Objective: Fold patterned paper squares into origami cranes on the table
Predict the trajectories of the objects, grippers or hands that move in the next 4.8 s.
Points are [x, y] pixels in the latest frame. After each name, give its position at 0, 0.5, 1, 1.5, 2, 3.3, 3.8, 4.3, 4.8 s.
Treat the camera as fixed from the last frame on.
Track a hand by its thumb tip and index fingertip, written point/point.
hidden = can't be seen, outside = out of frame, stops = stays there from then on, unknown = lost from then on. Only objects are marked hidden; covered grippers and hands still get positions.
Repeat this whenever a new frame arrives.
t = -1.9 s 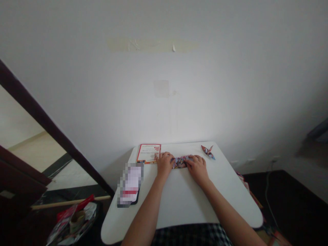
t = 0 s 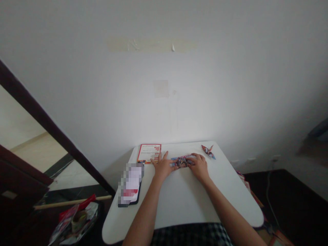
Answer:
left hand: [176, 165]/[175, 161] [176, 166]/[175, 161] [181, 170]/[177, 162] [183, 170]/[183, 161] stops
right hand: [190, 164]/[187, 158] [199, 164]/[191, 158] [191, 164]/[188, 161] [189, 161]/[186, 159] [188, 162]/[187, 159] [190, 172]/[189, 172] [188, 163]/[186, 162] [187, 158]/[186, 158] [185, 152]/[185, 153]

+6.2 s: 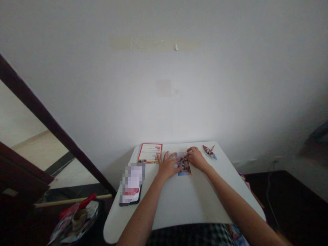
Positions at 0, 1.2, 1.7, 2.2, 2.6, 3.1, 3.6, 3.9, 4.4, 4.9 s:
right hand: [188, 157]/[187, 157] [193, 175]/[191, 176] [192, 173]/[191, 173] [193, 172]/[192, 174] [191, 171]/[190, 171] [189, 162]/[187, 162] [187, 155]/[186, 155] [187, 151]/[186, 152] [188, 150]/[187, 150] [186, 161]/[184, 160]

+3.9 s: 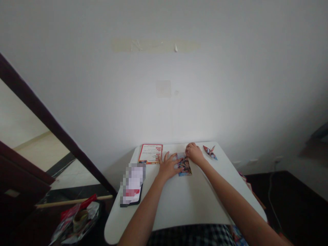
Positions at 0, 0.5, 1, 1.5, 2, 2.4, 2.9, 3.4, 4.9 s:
right hand: [187, 151]/[186, 152] [189, 151]/[187, 150] [187, 162]/[184, 161] [185, 165]/[183, 160] [183, 174]/[182, 161] [183, 170]/[182, 161] [182, 172]/[183, 160] [186, 164]/[185, 160] [191, 164]/[188, 160]

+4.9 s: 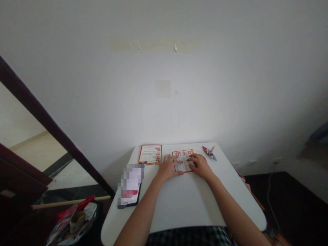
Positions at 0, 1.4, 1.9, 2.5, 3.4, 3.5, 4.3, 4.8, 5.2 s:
left hand: [183, 174]/[182, 163] [178, 163]/[175, 159] [176, 162]/[178, 159] stops
right hand: [190, 165]/[187, 161] [191, 161]/[190, 159] [190, 159]/[189, 153] [188, 162]/[186, 157] stops

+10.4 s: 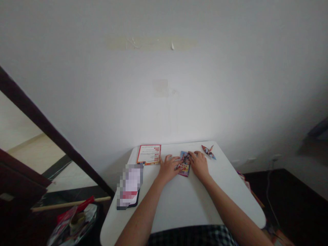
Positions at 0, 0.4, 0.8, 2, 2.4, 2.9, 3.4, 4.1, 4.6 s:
right hand: [191, 158]/[190, 152] [191, 159]/[187, 155] [190, 159]/[187, 155] [190, 159]/[186, 154] [190, 158]/[186, 153] [189, 158]/[185, 153] [187, 157]/[182, 153] [189, 161]/[188, 161] [190, 157]/[190, 158]

